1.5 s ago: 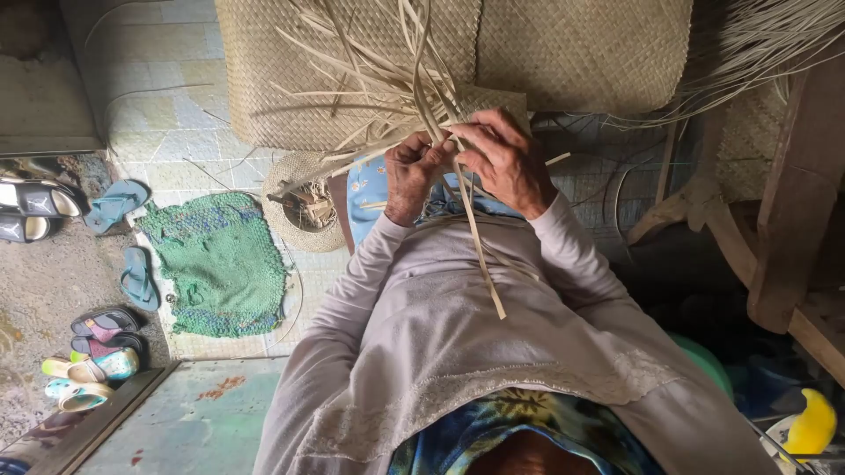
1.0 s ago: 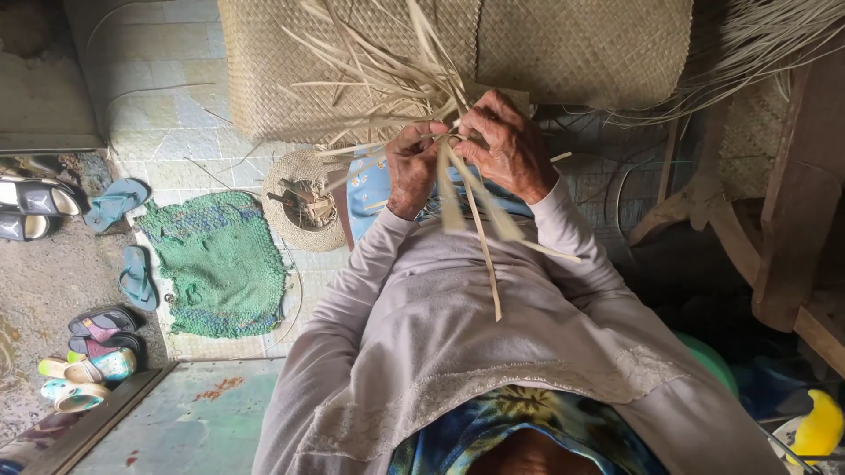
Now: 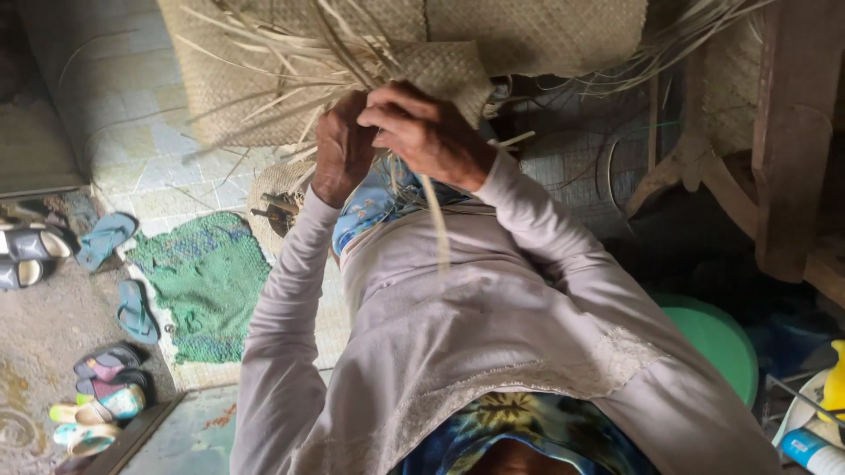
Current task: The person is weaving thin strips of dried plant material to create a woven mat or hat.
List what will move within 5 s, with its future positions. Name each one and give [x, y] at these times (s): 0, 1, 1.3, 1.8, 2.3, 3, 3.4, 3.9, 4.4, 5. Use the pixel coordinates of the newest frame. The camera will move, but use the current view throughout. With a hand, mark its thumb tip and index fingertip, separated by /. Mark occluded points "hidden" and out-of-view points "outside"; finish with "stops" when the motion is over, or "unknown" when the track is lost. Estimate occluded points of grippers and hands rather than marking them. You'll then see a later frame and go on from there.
partly woven straw piece with loose strips: [403, 79] [399, 92] [396, 97] [390, 98] [386, 94] [387, 95] [391, 98] [396, 103] stops
left hand: [377, 112]/[367, 118] [377, 113]/[377, 131] [375, 113]/[380, 128] [377, 114]/[379, 132] [381, 140]/[392, 126] [389, 130]/[390, 120] [392, 132]/[387, 150] [394, 122]/[398, 140] [398, 120]/[401, 142] [404, 127]/[411, 149]
right hand: [373, 139]/[363, 119] [424, 127]/[384, 110] [402, 136]/[393, 78] [412, 134]/[396, 90] [374, 116]/[377, 126] [389, 131]/[380, 100] [386, 131]/[397, 130] [409, 151]/[401, 141] [414, 117]/[402, 127] [399, 119]/[380, 102]

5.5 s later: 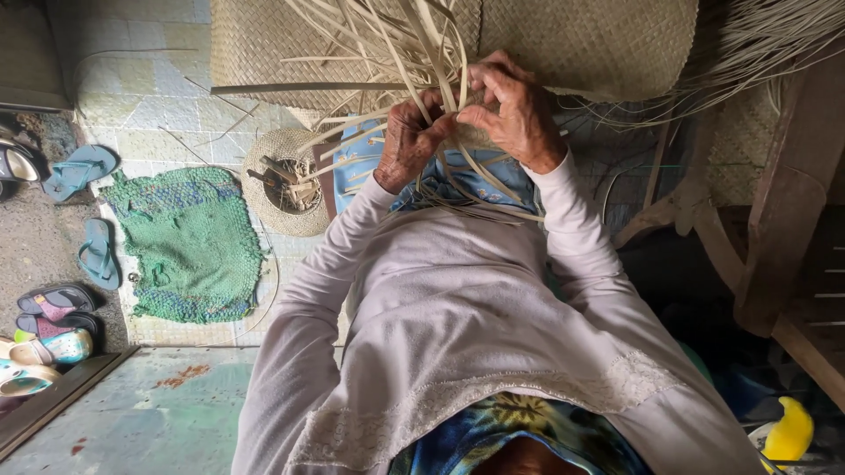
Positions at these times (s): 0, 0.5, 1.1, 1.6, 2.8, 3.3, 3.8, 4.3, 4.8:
left hand: [455, 115]/[455, 120] [451, 111]/[454, 90] [461, 113]/[437, 114] [461, 117]/[441, 120] [432, 122]/[423, 132] [430, 121]/[425, 132] [443, 128]/[435, 136] [443, 122]/[434, 128] [445, 125]/[450, 111]
right hand: [455, 116]/[466, 80] [474, 140]/[470, 143] [459, 126]/[452, 94] [461, 123]/[470, 107] [459, 145]/[458, 101] [461, 131]/[452, 96] [446, 120]/[447, 126] [455, 115]/[465, 113] [447, 126]/[448, 93]

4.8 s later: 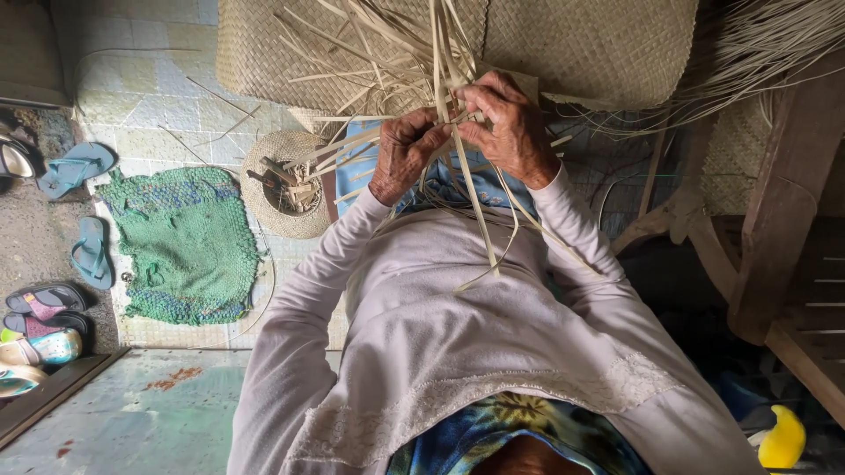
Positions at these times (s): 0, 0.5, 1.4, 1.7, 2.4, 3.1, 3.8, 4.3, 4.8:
left hand: [450, 126]/[456, 113] [453, 126]/[445, 139] [460, 114]/[452, 133] [464, 125]/[449, 147] [464, 125]/[462, 127] [464, 123]/[463, 128] [480, 122]/[447, 134] [478, 131]/[449, 142] [471, 121]/[456, 140]
right hand: [452, 128]/[454, 95] [461, 128]/[466, 125] [479, 124]/[471, 124] [473, 131]/[474, 136] [467, 122]/[476, 94] [478, 161]/[484, 161] [472, 123]/[466, 105] [474, 118]/[493, 120] [484, 99]/[476, 81]

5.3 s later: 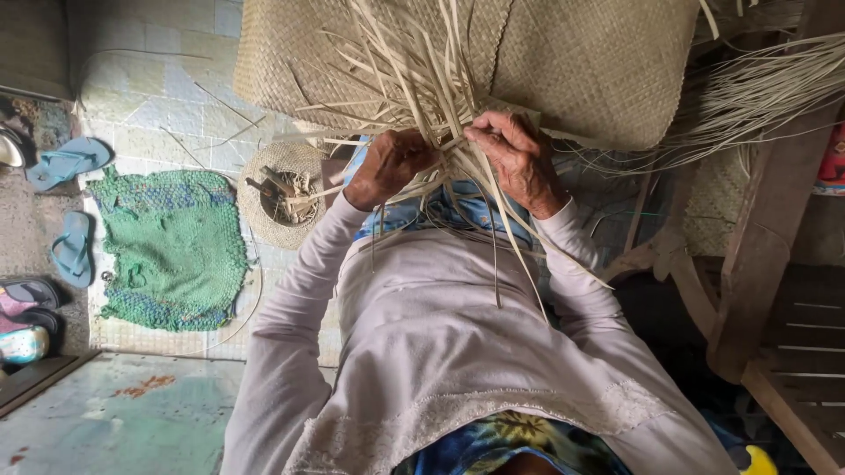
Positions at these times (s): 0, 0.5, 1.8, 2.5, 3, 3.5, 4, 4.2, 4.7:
partly woven straw piece with loose strips: [457, 129] [457, 124] [461, 116] [463, 115] [465, 122] [470, 122] [474, 120] stops
left hand: [439, 154]/[432, 161] [437, 150]/[434, 154] [437, 147]/[443, 145] [448, 141]/[442, 150] [457, 141]/[442, 151] [456, 143]/[453, 152] [468, 132]/[465, 143] [464, 136]/[463, 147] [475, 142]/[457, 159]
right hand: [480, 142]/[465, 133] [453, 164]/[450, 152] [440, 138]/[446, 140] [451, 134]/[452, 135] [460, 145]/[465, 109] [464, 160]/[464, 159] [484, 143]/[473, 138] [482, 143]/[475, 143] [482, 128]/[484, 138]

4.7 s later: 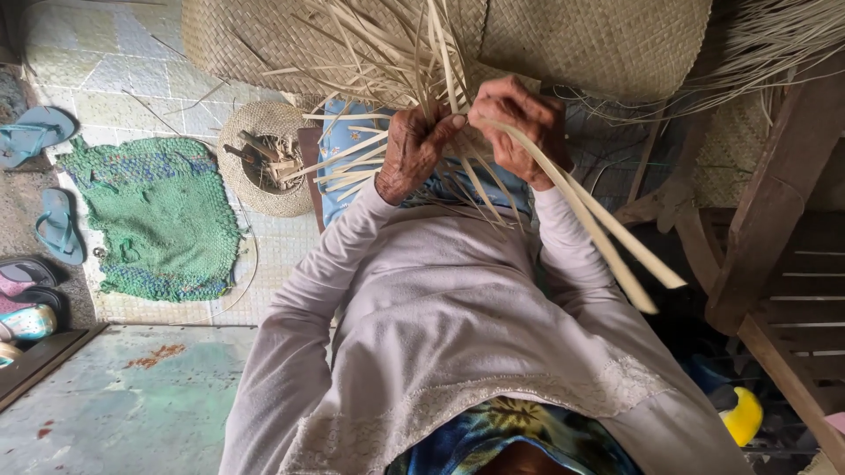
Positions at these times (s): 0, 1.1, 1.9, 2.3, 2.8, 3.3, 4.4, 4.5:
left hand: [463, 117]/[444, 137] [461, 123]/[443, 126] [463, 123]/[448, 145] [455, 119]/[445, 126] [463, 115]/[444, 119] [466, 126]/[436, 94] [466, 122]/[445, 144] [463, 117]/[447, 138]
right hand: [471, 104]/[473, 115] [462, 123]/[471, 78] [458, 105]/[468, 103] [476, 159]/[475, 160] [567, 182]/[564, 190] [467, 131]/[469, 110] [577, 146]/[556, 120] [511, 113]/[497, 78]

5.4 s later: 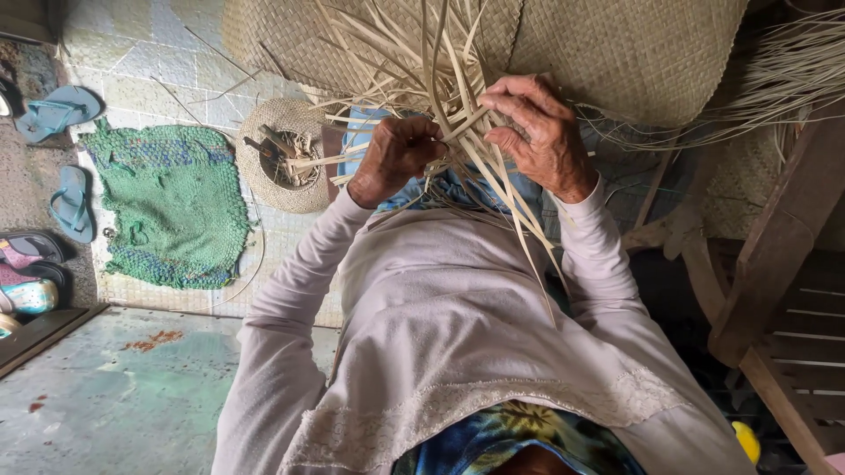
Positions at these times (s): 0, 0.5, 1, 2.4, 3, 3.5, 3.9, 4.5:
partly woven straw piece with loose strips: [471, 111] [473, 103] [474, 96] [481, 100] [480, 103] [481, 102] [481, 105] [488, 104]
left hand: [443, 147]/[440, 152] [440, 140]/[440, 142] [440, 141]/[439, 148] [456, 126]/[449, 135] [463, 127]/[457, 151] [466, 135]/[453, 149] [463, 140]/[449, 149] [463, 122]/[457, 145]
right hand: [480, 134]/[480, 98] [461, 147]/[444, 118] [450, 149]/[437, 131] [482, 144]/[474, 132] [489, 128]/[482, 113] [472, 115]/[470, 115] [473, 129]/[483, 102] [483, 154]/[479, 157]

